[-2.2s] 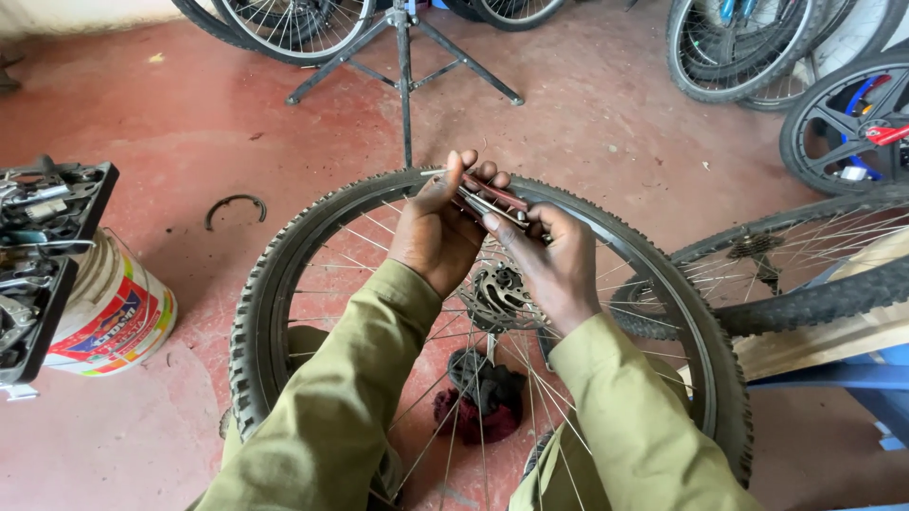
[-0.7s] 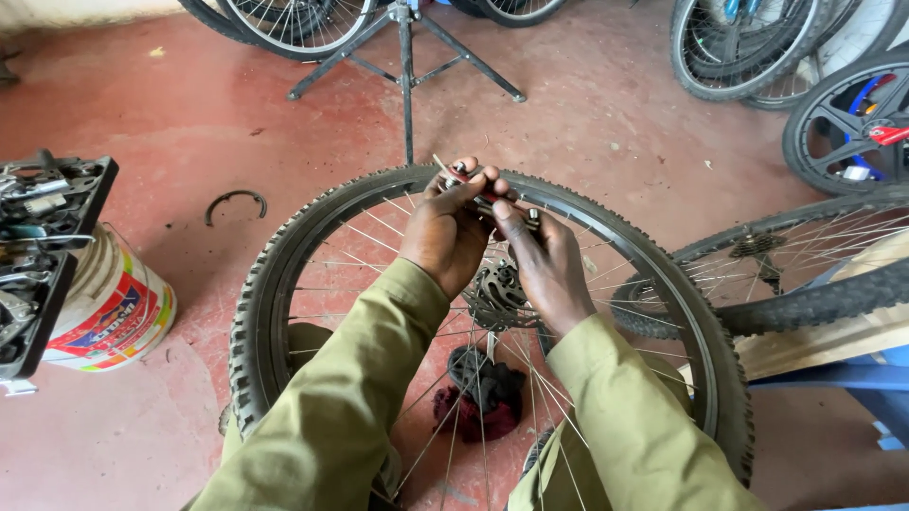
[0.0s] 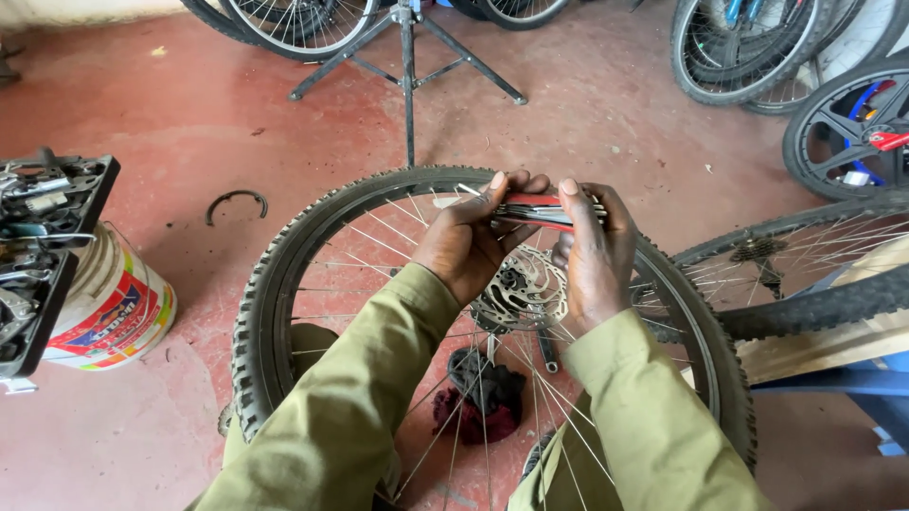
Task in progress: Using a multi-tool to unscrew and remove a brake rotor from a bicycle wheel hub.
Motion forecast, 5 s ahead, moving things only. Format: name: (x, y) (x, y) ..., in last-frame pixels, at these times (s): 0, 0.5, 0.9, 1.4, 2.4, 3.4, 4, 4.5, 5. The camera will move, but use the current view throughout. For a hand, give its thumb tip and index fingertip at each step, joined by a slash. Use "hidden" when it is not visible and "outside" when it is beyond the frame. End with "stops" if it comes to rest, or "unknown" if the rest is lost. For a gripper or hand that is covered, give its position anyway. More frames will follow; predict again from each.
red folding multi-tool: (543, 212) (563, 217) (561, 215) (489, 188) (525, 199) (557, 201) (544, 192) (530, 184) (557, 183)
left hand: (501, 179)/(525, 176) (527, 204)/(544, 195) (557, 242)/(545, 222) (519, 202)/(515, 209) (556, 220)/(554, 216) (546, 238)/(532, 235) (540, 239)/(517, 218) (551, 230)/(539, 206) (540, 223)/(522, 213)
right hand: (566, 179)/(567, 196) (572, 189)/(582, 210) (531, 192)/(563, 209) (524, 233)/(521, 248) (510, 256)/(519, 254) (524, 205)/(540, 203) (512, 193)/(523, 198) (503, 195)/(519, 203) (509, 209)/(534, 189)

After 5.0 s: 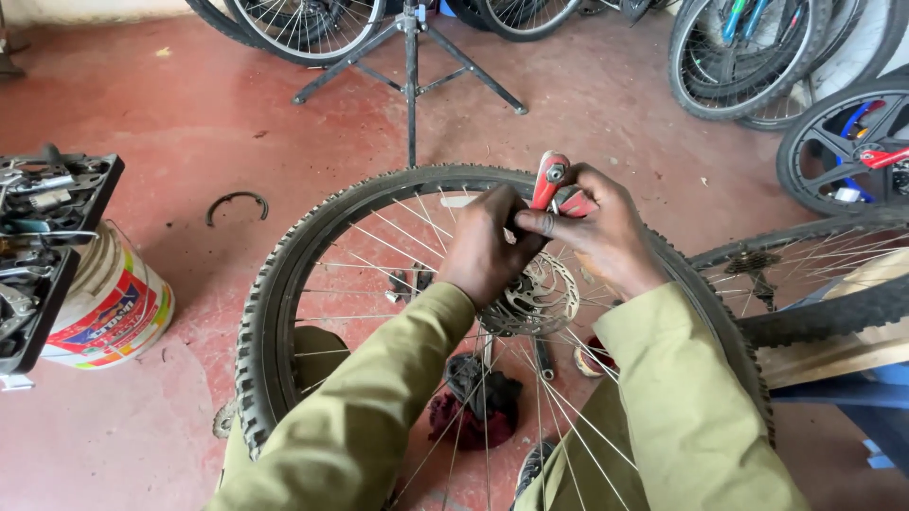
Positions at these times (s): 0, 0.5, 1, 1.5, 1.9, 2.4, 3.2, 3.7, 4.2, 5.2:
red folding multi-tool: (557, 192) (548, 192) (516, 199) (528, 194) (538, 193) (530, 200) (537, 206) (520, 209) (501, 202) (400, 194)
left hand: (539, 230)/(522, 220) (542, 245)/(540, 211) (529, 249)/(521, 223) (525, 229)/(504, 213) (533, 251)/(525, 210) (538, 254)/(539, 208) (518, 253)/(524, 224) (555, 250)/(548, 217) (547, 231)/(537, 207) (433, 182)/(437, 191)
right hand: (509, 216)/(534, 197) (520, 210)/(528, 207) (502, 224)/(495, 206) (492, 197)/(512, 200) (518, 192)/(526, 213) (506, 206)/(511, 209) (510, 210)/(526, 215) (502, 224)/(518, 188) (495, 215)/(499, 200) (505, 268)/(509, 267)

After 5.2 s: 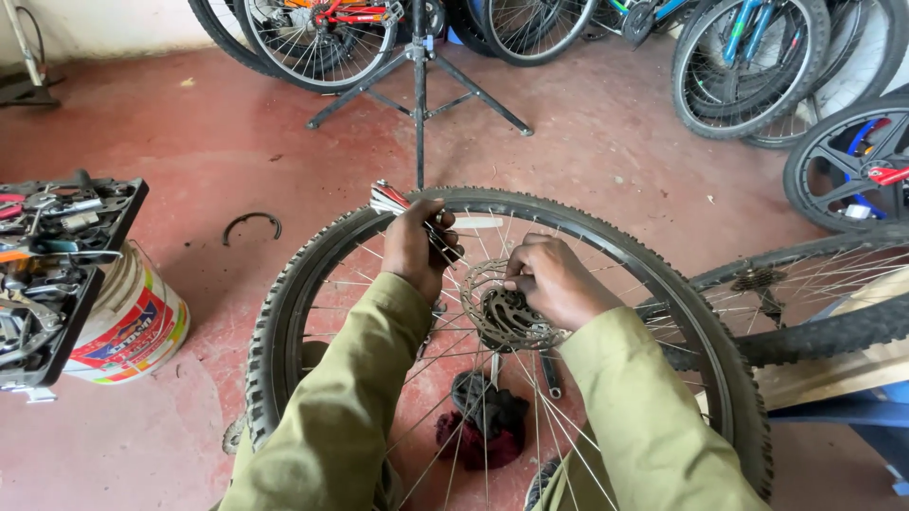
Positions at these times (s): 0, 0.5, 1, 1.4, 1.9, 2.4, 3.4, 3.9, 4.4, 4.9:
red folding multi-tool: (408, 214) (410, 216) (421, 218) (431, 224) (432, 224) (450, 241) (479, 258) (493, 271) (476, 249) (440, 222)
silver disc brake rotor: (516, 302) (516, 302) (516, 302) (516, 302) (519, 305) (520, 303) (555, 220) (545, 242) (550, 227) (523, 212)
left hand: (440, 203)/(443, 211) (449, 207)/(447, 218) (457, 212)/(453, 224) (463, 220)/(452, 230) (466, 224)/(455, 236) (469, 268)/(462, 272) (497, 296)/(498, 272) (512, 332)/(521, 275) (506, 277)/(497, 253) (481, 236)/(456, 227)
right hand: (509, 285)/(513, 284) (511, 285)/(503, 284) (508, 290)/(509, 283) (503, 289)/(514, 283) (515, 266)/(509, 264) (574, 218)/(563, 257) (599, 227)/(601, 242) (595, 228)/(598, 246) (601, 225)/(598, 247) (581, 208)/(578, 228)

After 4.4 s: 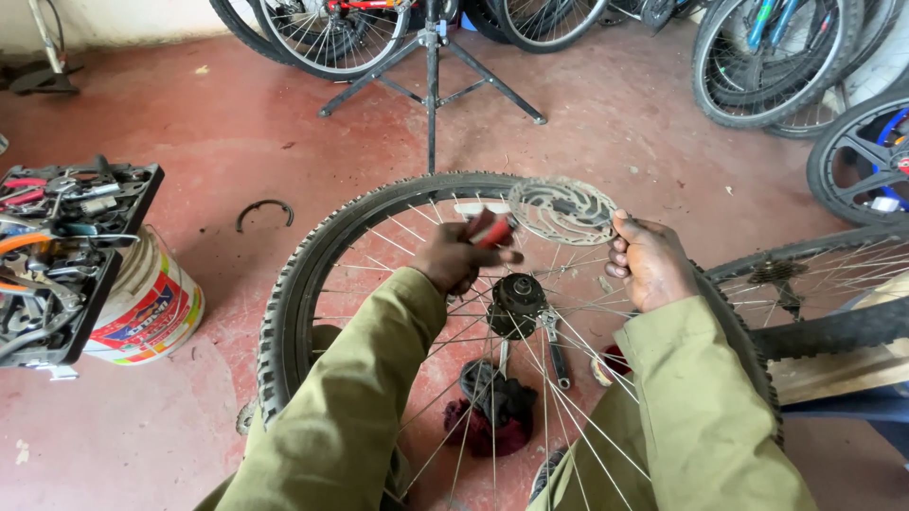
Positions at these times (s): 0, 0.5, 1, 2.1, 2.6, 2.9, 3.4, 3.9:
red folding multi-tool: (487, 234) (451, 207) (450, 204) (450, 205) (455, 205) (461, 214) (463, 231) (468, 241)
silver disc brake rotor: (562, 210) (535, 194) (533, 194) (530, 205) (534, 208) (537, 218) (528, 248) (531, 274)
left hand: (517, 262)/(508, 238) (492, 221)/(467, 212) (488, 219)/(463, 207) (484, 221)/(462, 206) (492, 218)/(470, 202) (487, 225)/(476, 212) (489, 241)/(473, 240) (497, 257)/(471, 257)
right hand: (615, 211)/(610, 233) (595, 192)/(590, 213) (591, 192)/(593, 219) (583, 200)/(583, 226) (583, 194)/(583, 226) (582, 198)/(584, 227) (568, 243)/(582, 267) (560, 265)/(593, 302)

